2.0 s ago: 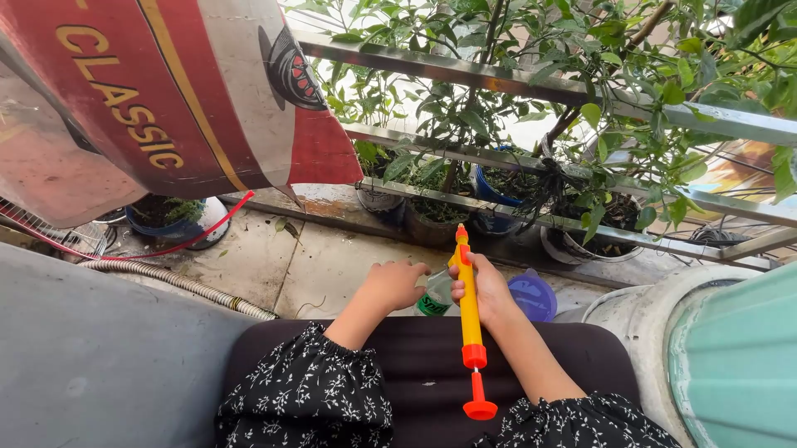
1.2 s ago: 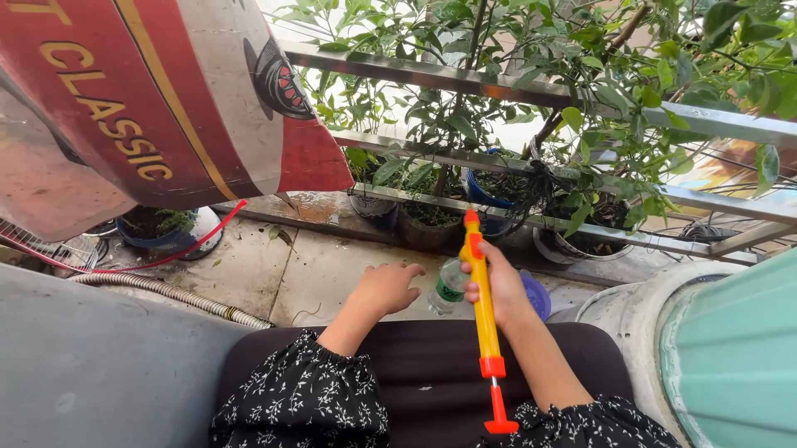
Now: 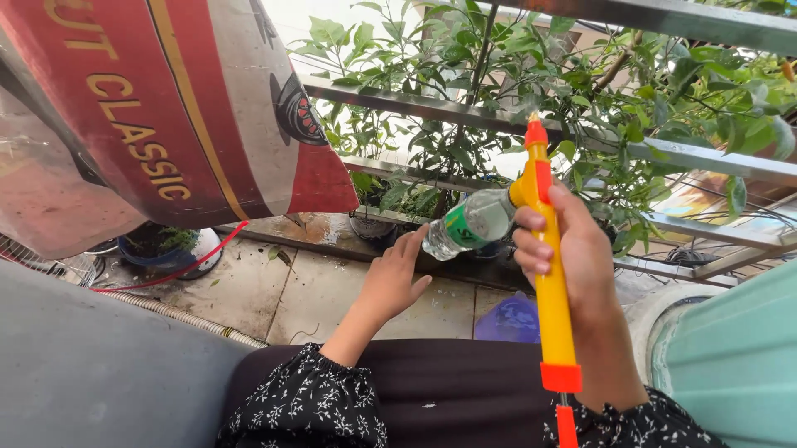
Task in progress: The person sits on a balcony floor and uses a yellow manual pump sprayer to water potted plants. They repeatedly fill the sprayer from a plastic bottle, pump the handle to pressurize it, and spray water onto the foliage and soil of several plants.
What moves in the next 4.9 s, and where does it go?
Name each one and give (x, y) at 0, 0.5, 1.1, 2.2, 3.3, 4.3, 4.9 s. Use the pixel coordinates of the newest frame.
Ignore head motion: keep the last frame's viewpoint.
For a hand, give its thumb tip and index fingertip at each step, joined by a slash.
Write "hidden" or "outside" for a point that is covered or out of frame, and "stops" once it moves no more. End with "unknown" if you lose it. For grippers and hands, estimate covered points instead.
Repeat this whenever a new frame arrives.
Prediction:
yellow and orange pump sprayer with attached plastic bottle: (549, 268) (544, 233) (624, 163) (604, 23) (784, 238) (751, 256) (704, 311)
left hand: (427, 277)/(423, 224) (425, 252)/(404, 201) (417, 246)/(404, 206) (418, 245)/(407, 208) (417, 251)/(409, 214) (416, 252)/(416, 232) (417, 254)/(421, 238)
right hand: (556, 188)/(533, 172) (546, 127)/(509, 127) (663, 13)/(610, 14) outside outside/(787, 117) (786, 164)/(754, 165) (724, 237)/(699, 233)

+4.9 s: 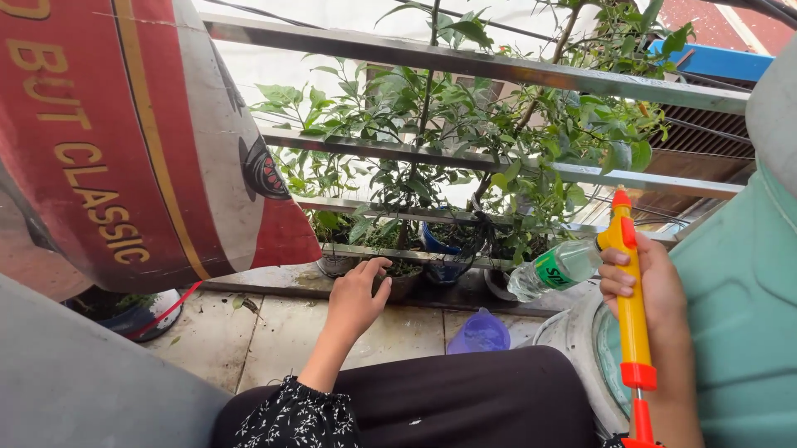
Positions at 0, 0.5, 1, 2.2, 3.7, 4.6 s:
yellow and orange pump sprayer with attached plastic bottle: (629, 296) (632, 283) (562, 324) (572, 305) (448, 331) (447, 335)
left hand: (387, 280)/(389, 265) (386, 281)/(389, 267) (389, 287)/(392, 271) (386, 294)/(388, 280) (381, 297)/(384, 282) (377, 304)/(378, 292)
right hand: (631, 233)/(613, 233) (641, 236)/(637, 248) (566, 271)/(549, 276) (589, 264)/(571, 267) (451, 284)/(439, 291) (440, 285)/(434, 280)

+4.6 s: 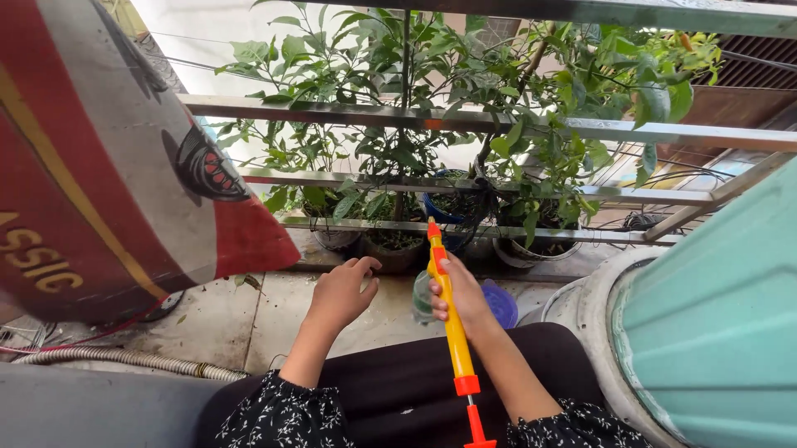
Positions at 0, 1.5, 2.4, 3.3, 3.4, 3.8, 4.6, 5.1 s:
yellow and orange pump sprayer with attached plastic bottle: (451, 311) (410, 333) (430, 318) (435, 315) (432, 321) (425, 329) (434, 317) (418, 322)
left hand: (374, 282)/(377, 268) (377, 298)/(377, 285) (377, 298)/(376, 285) (377, 300)/(377, 285) (377, 300)/(377, 286) (373, 305)/(367, 302) (372, 303)/(371, 291) (373, 303)/(372, 292)
right hand: (442, 260)/(437, 252) (396, 284)/(391, 276) (425, 264)/(419, 252) (431, 268)/(420, 248) (425, 272)/(411, 251) (413, 280)/(395, 258) (426, 269)/(423, 260) (408, 276)/(407, 272)

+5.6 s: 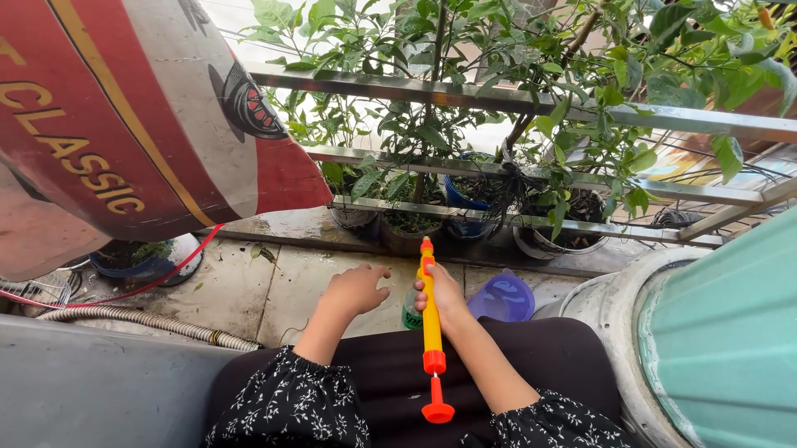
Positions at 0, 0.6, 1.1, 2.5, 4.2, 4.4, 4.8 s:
yellow and orange pump sprayer with attached plastic bottle: (431, 309) (416, 317) (440, 297) (507, 282) (541, 301) stops
right hand: (427, 265)/(425, 262) (400, 272)/(398, 262) (449, 253)/(444, 250) (530, 253)/(520, 255) (567, 253)/(548, 255) (570, 257)/(556, 259) (570, 251)/(565, 237)

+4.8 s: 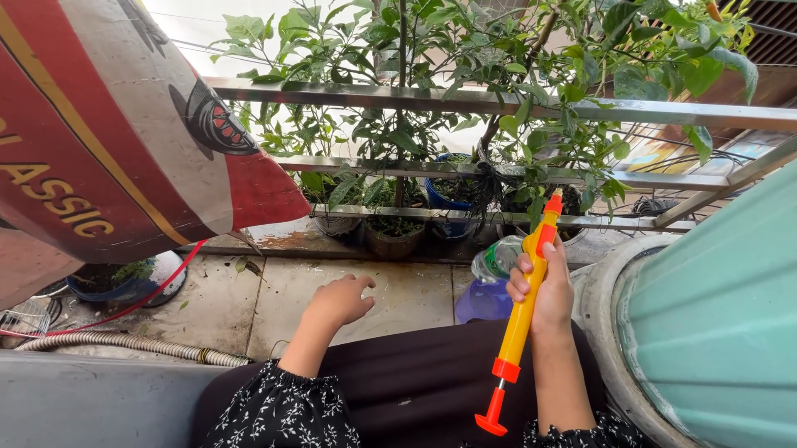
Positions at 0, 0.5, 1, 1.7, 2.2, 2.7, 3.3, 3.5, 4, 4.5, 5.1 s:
yellow and orange pump sprayer with attached plastic bottle: (526, 295) (516, 300) (504, 302) (498, 303) (495, 303) (495, 303) (468, 306) (467, 307) (465, 307) (462, 308) (446, 322)
right hand: (547, 245)/(542, 231) (528, 247)/(523, 229) (512, 250)/(507, 229) (504, 251)/(499, 233) (499, 252)/(496, 234) (502, 251)/(499, 239) (470, 258)/(470, 253) (469, 258)/(469, 251) (469, 259)/(467, 255) (463, 259)/(461, 252) (433, 274)/(430, 264)

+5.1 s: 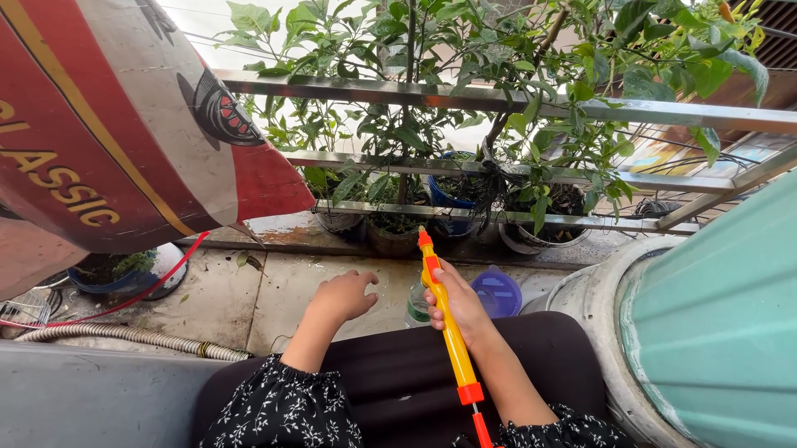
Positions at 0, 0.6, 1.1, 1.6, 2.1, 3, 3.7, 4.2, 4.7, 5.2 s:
yellow and orange pump sprayer with attached plastic bottle: (448, 320) (442, 319) (438, 322) stops
right hand: (437, 271)/(433, 261) (435, 271)/(432, 264) (428, 275)/(425, 264) stops

